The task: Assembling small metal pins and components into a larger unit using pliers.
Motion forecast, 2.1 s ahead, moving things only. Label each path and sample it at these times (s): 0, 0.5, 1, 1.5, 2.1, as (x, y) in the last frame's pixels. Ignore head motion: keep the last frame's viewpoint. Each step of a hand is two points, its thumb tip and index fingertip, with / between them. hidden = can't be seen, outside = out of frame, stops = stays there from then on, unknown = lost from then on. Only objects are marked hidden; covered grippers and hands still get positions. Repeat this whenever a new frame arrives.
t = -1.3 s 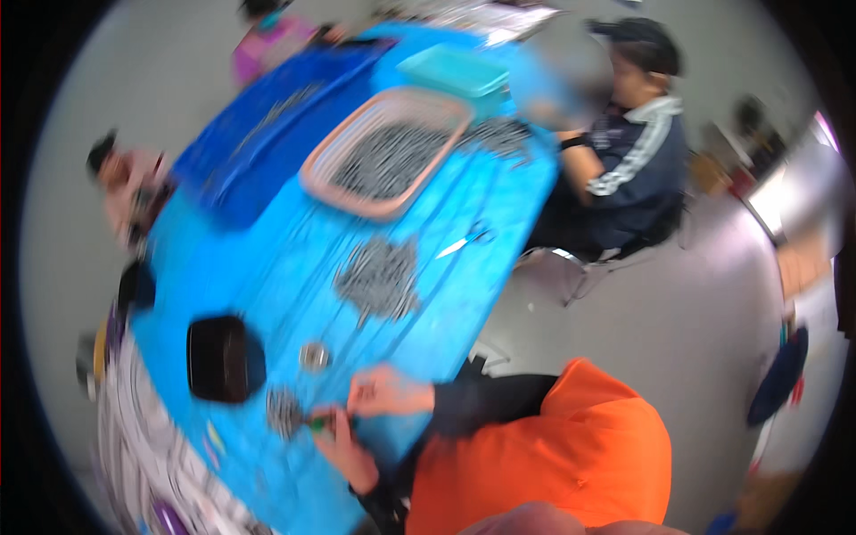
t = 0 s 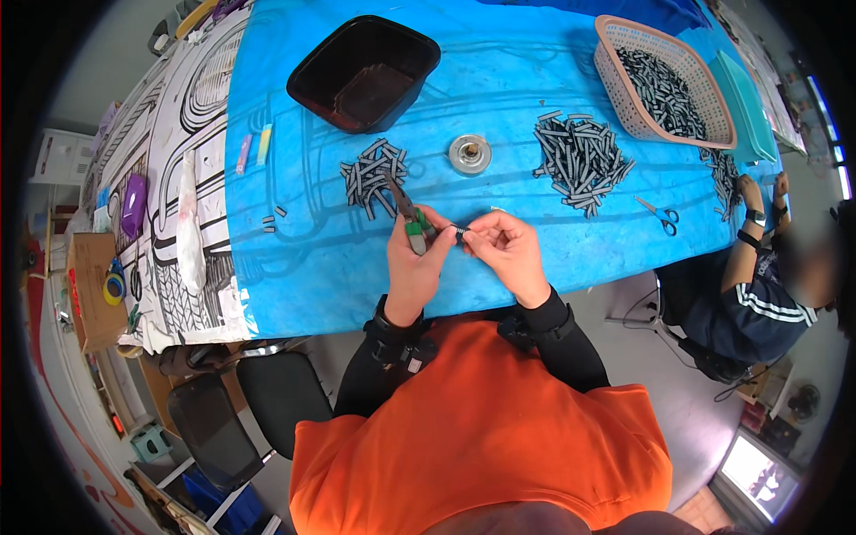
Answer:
green-handled pliers: (411, 217) (418, 215) (410, 216) (421, 218) (433, 221)
small gray tube piece: (461, 233) (464, 227) (489, 147) (484, 152) (491, 174)
right hand: (467, 236)/(470, 231) (473, 229)/(476, 228) (500, 154)/(500, 153) (494, 158)/(492, 157) (500, 179)/(500, 179)

